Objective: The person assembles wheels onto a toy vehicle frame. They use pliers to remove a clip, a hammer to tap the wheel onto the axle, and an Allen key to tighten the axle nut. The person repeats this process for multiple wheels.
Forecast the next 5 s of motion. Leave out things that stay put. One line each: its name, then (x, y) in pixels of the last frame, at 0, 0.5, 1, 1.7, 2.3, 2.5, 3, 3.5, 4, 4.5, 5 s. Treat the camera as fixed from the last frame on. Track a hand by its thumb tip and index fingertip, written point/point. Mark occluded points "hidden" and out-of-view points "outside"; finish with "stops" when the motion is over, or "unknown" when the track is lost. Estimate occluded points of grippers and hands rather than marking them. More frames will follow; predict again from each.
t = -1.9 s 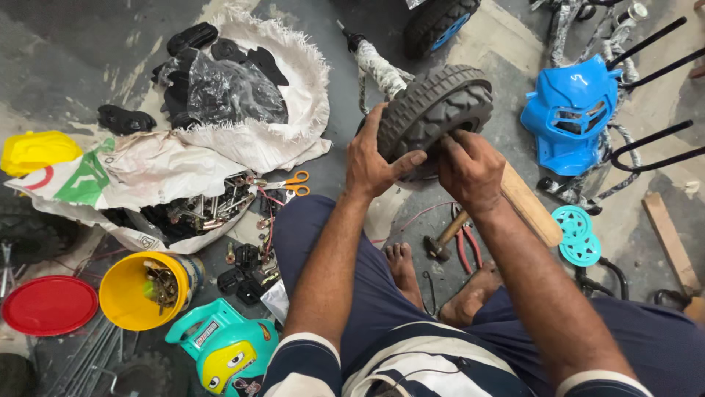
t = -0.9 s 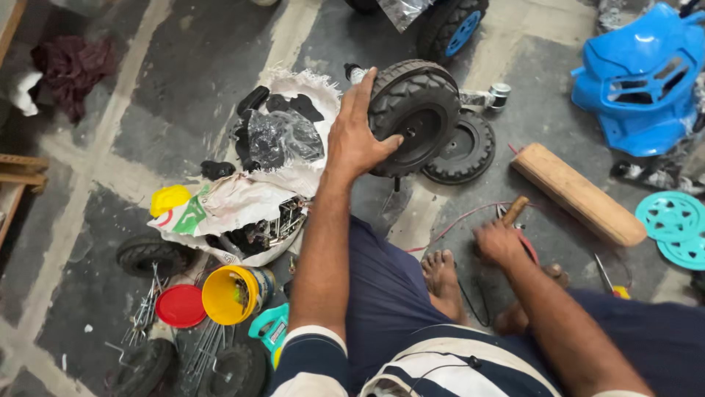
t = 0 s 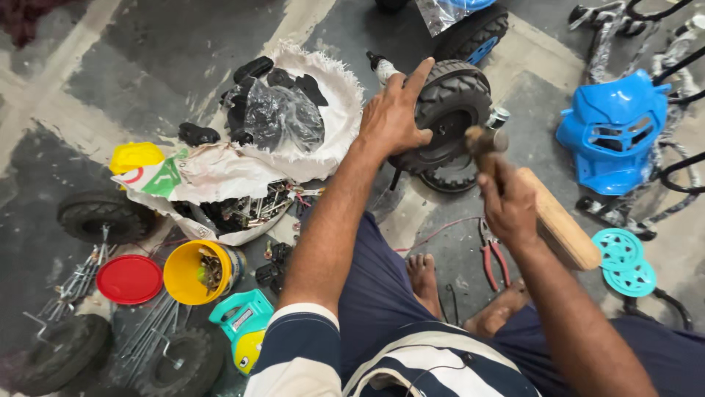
black treaded toy wheel: (443, 115) (441, 115) (455, 132) (444, 116) (440, 120) (438, 119) (440, 118) (453, 127) stops
wooden-handled hammer: (487, 160) (476, 159) (466, 263) (446, 269) stops
red-handled pliers: (491, 254) (491, 254) (491, 254) (482, 223) (432, 164) (436, 165) (445, 154) (464, 184) (473, 175) (466, 180) (452, 203)
left hand: (425, 136)/(428, 56) (426, 141)/(427, 57) (434, 153)/(436, 72) (426, 149)/(423, 64) (422, 150)/(420, 68) (419, 147)/(419, 65) (422, 146)/(424, 61) (430, 114)/(445, 70) stops
right hand: (482, 177)/(491, 160) (463, 175)/(485, 154) (470, 272)/(469, 257) (475, 233)/(481, 239) (471, 184)/(459, 162) (476, 186)/(474, 159) (482, 185)/(478, 157) (463, 220)/(478, 193) (472, 211)/(487, 193) (465, 215)/(480, 206) (466, 213)/(445, 214)

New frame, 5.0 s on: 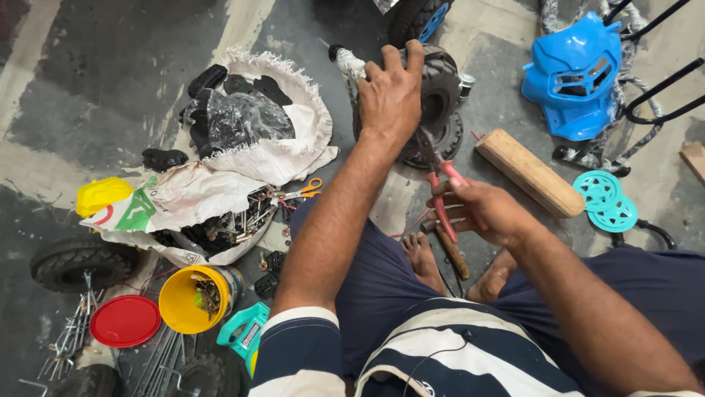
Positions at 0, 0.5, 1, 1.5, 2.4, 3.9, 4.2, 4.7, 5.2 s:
black treaded toy wheel: (430, 99) (435, 103) (431, 100) (432, 98) (437, 96) (431, 101) (432, 101) (433, 105) (444, 108)
red-handled pliers: (442, 176) (457, 156) (477, 180) (467, 155) (464, 150) (468, 166) (464, 160) (459, 160) (447, 165)
left hand: (403, 86)/(409, 42) (410, 84)/(415, 47) (414, 122)/(421, 39) (426, 138)/(423, 60) (420, 122)/(424, 60) (403, 111)/(424, 65) (404, 111)/(426, 65) (410, 108)/(430, 67) (415, 114)/(437, 72)
right hand: (456, 182)/(436, 187) (459, 188)/(466, 162) (464, 201)/(453, 198) (468, 202)/(470, 158) (463, 182)/(470, 156) (478, 178)/(465, 178) (468, 187)/(464, 187) (458, 190)/(462, 167) (431, 220)/(444, 170)

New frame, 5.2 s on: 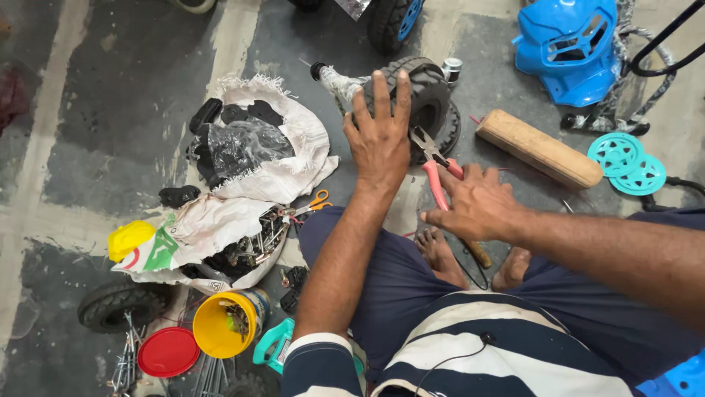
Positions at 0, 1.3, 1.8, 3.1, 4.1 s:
black treaded toy wheel: (419, 106) (413, 119) (429, 122) (433, 124) (432, 140)
red-handled pliers: (434, 162) (452, 170) (453, 168) (458, 163) (464, 200)
left hand: (392, 117)/(403, 73) (392, 121)/(406, 61) (399, 134)/(421, 70) (405, 130)/(428, 73) (443, 151)/(413, 78)
right hand: (426, 221)/(433, 166) (463, 207)/(458, 172) (459, 210)/(462, 171) (471, 205)/(465, 177) (466, 235)/(471, 237)

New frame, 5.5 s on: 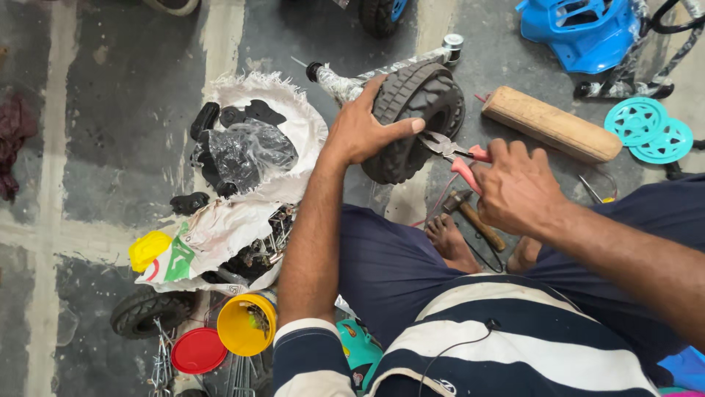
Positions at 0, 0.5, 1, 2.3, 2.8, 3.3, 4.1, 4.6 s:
right hand: (481, 198)/(479, 176) (489, 195)/(475, 182) (484, 192)/(474, 188) (469, 193)/(477, 150) (483, 185)/(478, 143) (474, 188)/(479, 169) (475, 197)/(469, 172) (472, 193)/(473, 165)

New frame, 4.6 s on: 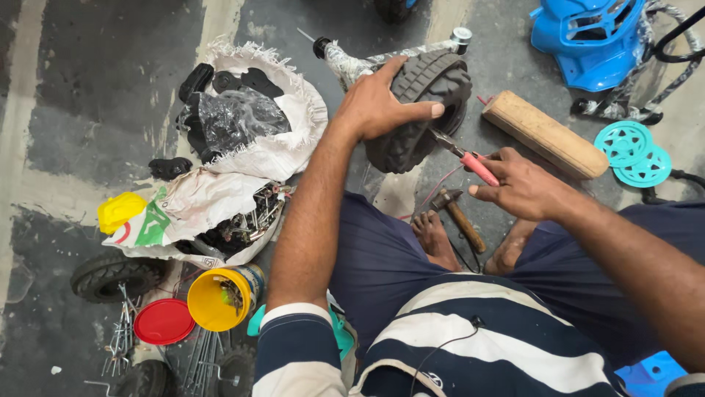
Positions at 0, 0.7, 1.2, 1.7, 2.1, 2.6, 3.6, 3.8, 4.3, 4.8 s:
black treaded toy wheel: (419, 111) (417, 114) (416, 115) (417, 115) (418, 112) (417, 124) (448, 193) (453, 193) (460, 153) (426, 116)
plastic-wrapped toy vehicle frame with axle: (348, 65) (348, 65) (348, 65) (348, 65) (348, 65) (355, 78) (389, 135) (396, 131) (390, 137) (357, 116)
wooden-handled hammer: (459, 218) (459, 218) (459, 218) (459, 218) (459, 218) (459, 218) (474, 239) (477, 244) (517, 158) (512, 179)
red-handled pliers: (466, 159) (468, 177) (463, 180) (460, 179) (496, 209) (568, 217) (572, 159) stops
left hand: (435, 116)/(398, 56) (433, 115)/(398, 58) (434, 118)/(397, 61) (438, 118)/(399, 59) (433, 111)/(395, 57) (410, 115)/(382, 75) (330, 73)/(347, 78) (339, 71)/(355, 77) (319, 113)/(332, 110) (298, 114)/(313, 105)
right hand: (472, 193)/(475, 166) (482, 187)/(460, 183) (485, 179)/(460, 180) (475, 179)/(460, 192) (475, 199)/(465, 194) (482, 203)/(495, 183) (454, 226)/(465, 230) (479, 195)/(465, 199) (496, 151)/(501, 150) (516, 165)/(493, 175)

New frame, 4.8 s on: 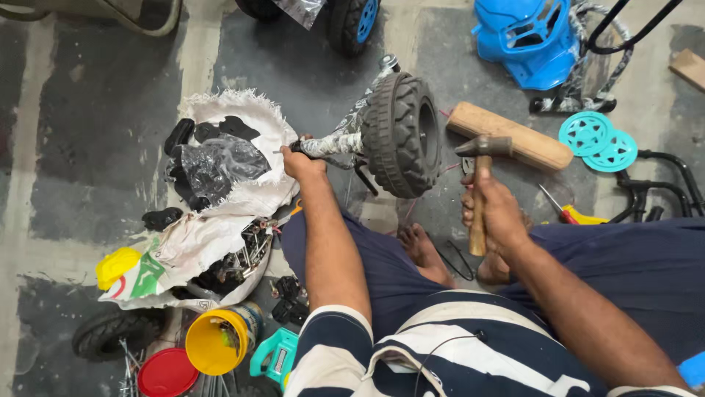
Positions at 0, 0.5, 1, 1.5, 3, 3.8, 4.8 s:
black treaded toy wheel: (401, 135) (401, 141) (390, 145) (390, 144) (374, 166) (380, 161) (391, 154)
plastic-wrapped toy vehicle frame with axle: (337, 142) (337, 148) (327, 151) (327, 153) (308, 168) (311, 172) (322, 163)
wooden-handled hammer: (481, 185) (505, 176) (495, 155) (475, 159) (456, 207) (471, 206) hidden
left hand: (281, 148)/(294, 138) (280, 150)/(293, 143) (281, 154)/(290, 146) (286, 157)/(293, 149) (283, 164)/(290, 160) (287, 166)/(295, 162) (290, 160)/(302, 153)
right hand: (482, 173)/(464, 184) (500, 175)/(511, 151) (491, 156)/(501, 141) (472, 156)/(479, 136) (456, 220)/(460, 199) (395, 204)/(411, 180) (410, 204)/(420, 158)

